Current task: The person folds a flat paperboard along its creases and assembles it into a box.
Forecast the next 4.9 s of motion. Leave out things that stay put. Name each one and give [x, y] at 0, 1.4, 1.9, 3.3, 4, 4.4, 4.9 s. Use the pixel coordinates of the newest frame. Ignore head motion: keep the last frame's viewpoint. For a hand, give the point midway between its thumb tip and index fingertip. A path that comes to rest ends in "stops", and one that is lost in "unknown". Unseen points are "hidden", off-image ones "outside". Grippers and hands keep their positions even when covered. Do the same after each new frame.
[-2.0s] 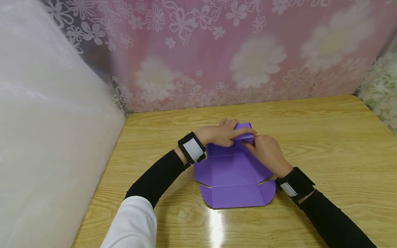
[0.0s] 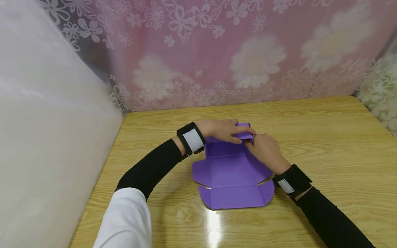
purple paperboard box: [233, 166] [228, 143] [237, 136] [246, 130] [230, 111] [233, 112] [234, 119]
left hand: [251, 138] [224, 107] [215, 108] [222, 116] [207, 110] [210, 112] [214, 123]
right hand: [253, 145] [260, 152] [272, 122] [259, 97] [277, 93] [260, 117] [257, 122]

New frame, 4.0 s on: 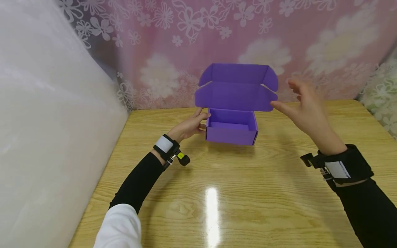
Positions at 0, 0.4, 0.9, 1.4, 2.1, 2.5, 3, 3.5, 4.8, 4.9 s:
purple paperboard box: [234, 110] [237, 111] [238, 118] [239, 125] [239, 130] [239, 130] [239, 128] [239, 127] [237, 131] [237, 131]
left hand: [212, 109] [215, 111] [218, 121] [218, 127] [215, 128] [208, 116] [212, 118] [215, 117] [219, 121] [219, 121]
right hand: [281, 93] [264, 116] [260, 121] [259, 128] [267, 126] [274, 115] [271, 122] [267, 116] [262, 119] [261, 119]

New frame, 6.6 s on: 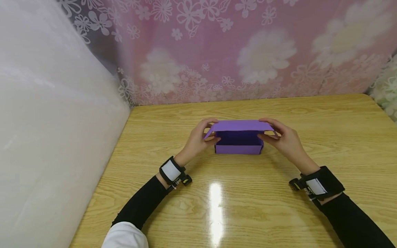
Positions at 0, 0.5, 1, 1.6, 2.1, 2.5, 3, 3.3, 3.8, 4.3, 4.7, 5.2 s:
right hand: [261, 129] [262, 132] [270, 126] [261, 123] [262, 125] [261, 127] [261, 131] [261, 131] [260, 129] [261, 133] stops

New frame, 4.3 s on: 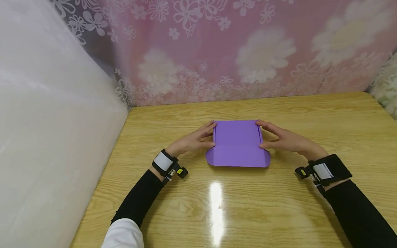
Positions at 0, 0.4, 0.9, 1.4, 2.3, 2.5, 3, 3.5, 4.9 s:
purple paperboard box: [237, 143] [238, 143] [238, 143] [238, 142] [241, 136] stops
left hand: [218, 133] [217, 134] [218, 134] [217, 132] [220, 134] [221, 133] [222, 130] [218, 133] [219, 118]
right hand: [260, 133] [262, 135] [262, 134] [263, 133] [264, 131] [264, 130] [264, 131] [269, 123] [269, 113]

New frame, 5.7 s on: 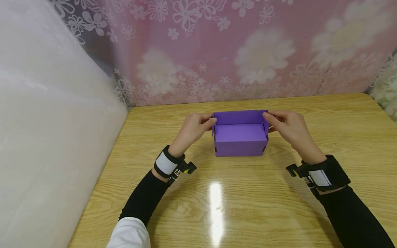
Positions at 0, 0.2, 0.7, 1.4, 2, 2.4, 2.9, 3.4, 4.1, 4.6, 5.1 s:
left hand: [219, 117] [219, 117] [220, 118] [220, 121] [220, 126] [220, 128] [221, 131] [220, 134] [219, 123] [219, 127] [219, 128]
right hand: [266, 113] [266, 113] [266, 115] [268, 118] [268, 123] [267, 124] stops

